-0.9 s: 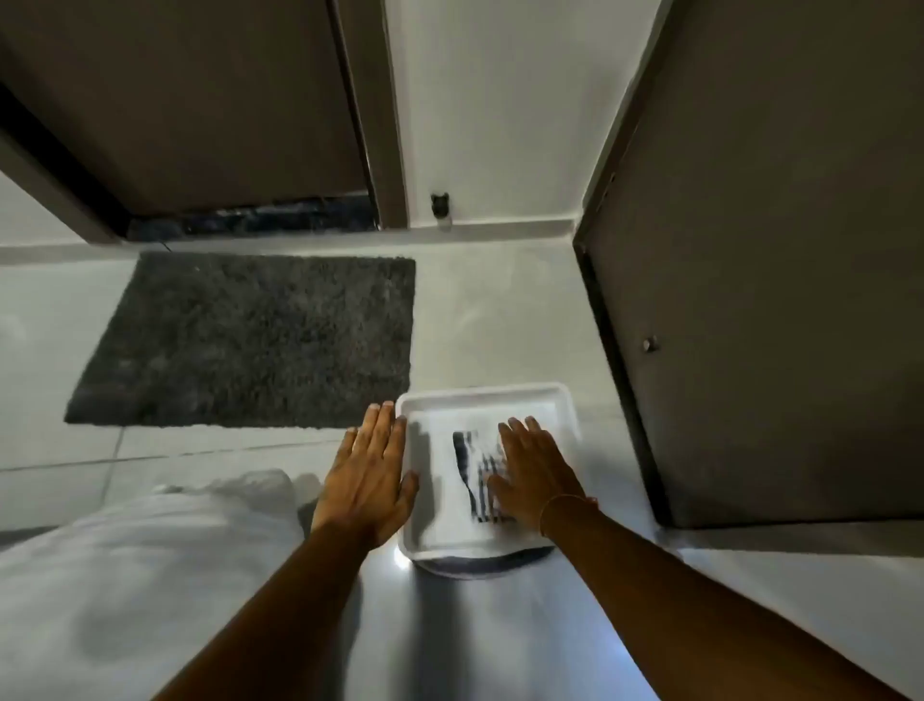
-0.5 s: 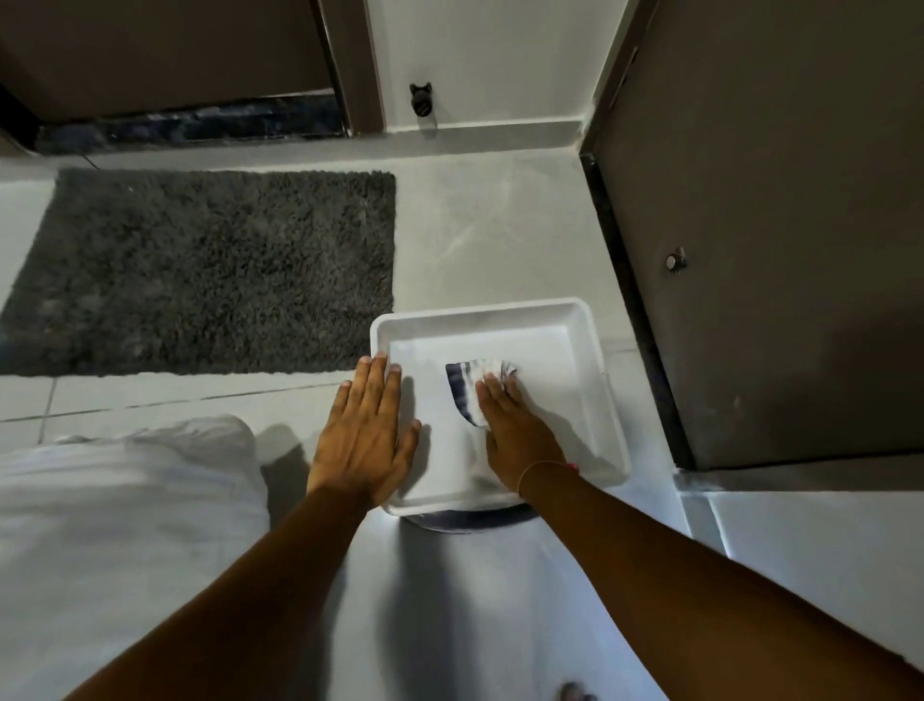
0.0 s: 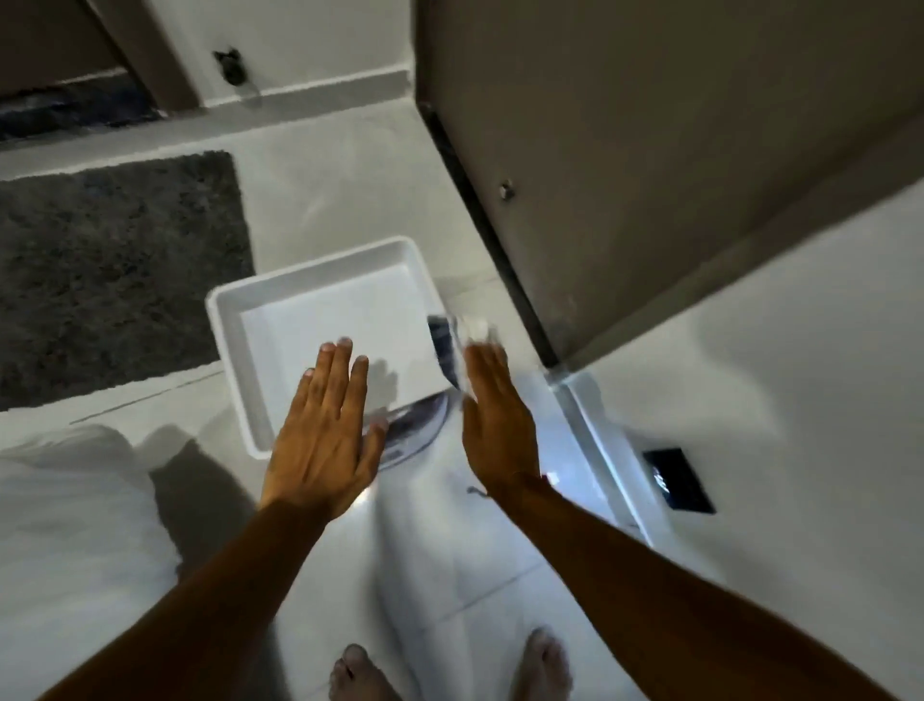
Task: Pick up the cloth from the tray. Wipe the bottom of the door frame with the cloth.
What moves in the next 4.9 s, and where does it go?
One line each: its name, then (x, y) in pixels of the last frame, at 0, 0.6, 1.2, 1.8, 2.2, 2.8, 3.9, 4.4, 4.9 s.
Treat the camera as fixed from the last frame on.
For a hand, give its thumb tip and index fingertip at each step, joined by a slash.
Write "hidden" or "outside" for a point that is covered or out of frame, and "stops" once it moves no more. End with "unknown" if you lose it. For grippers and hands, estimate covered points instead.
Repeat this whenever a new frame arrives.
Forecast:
blue and white checked cloth: (459, 347) (604, 535) (582, 484) (581, 485) (539, 396) (571, 466) (570, 464) (595, 523) (541, 406)
left hand: (380, 419)/(358, 355) (499, 527)/(488, 491) (501, 516)/(483, 471) (503, 499)/(481, 455) (510, 497)/(485, 451) (526, 532)/(499, 474) (525, 500)/(502, 446) (529, 527)/(502, 470) (522, 490)/(493, 435)
right hand: (470, 389)/(476, 343) (606, 572)/(601, 538) (584, 505)/(584, 476) (581, 511)/(580, 480) (540, 421)/(540, 393) (571, 498)/(577, 468) (572, 488)/(570, 462) (593, 552)/(598, 523) (543, 431)/(545, 397)

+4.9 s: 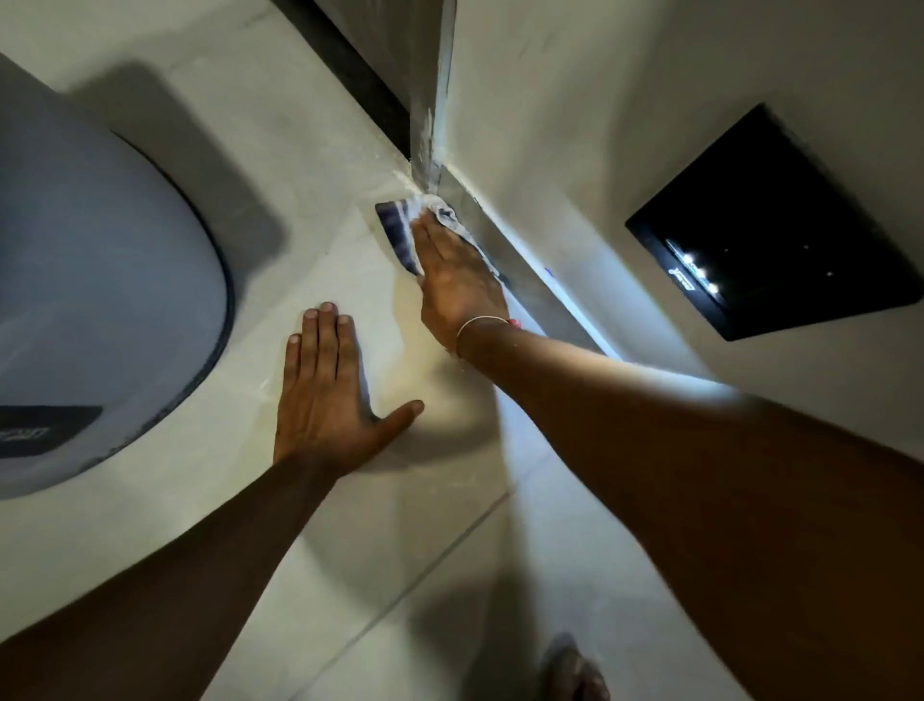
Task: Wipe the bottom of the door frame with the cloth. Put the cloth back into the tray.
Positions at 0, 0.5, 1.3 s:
blue and white checked cloth: (414, 228) outside outside
left hand: (419, 399)/(340, 315) (220, 278)/(20, 53) unknown
right hand: (439, 282)/(424, 214) (408, 134)/(386, 16) outside

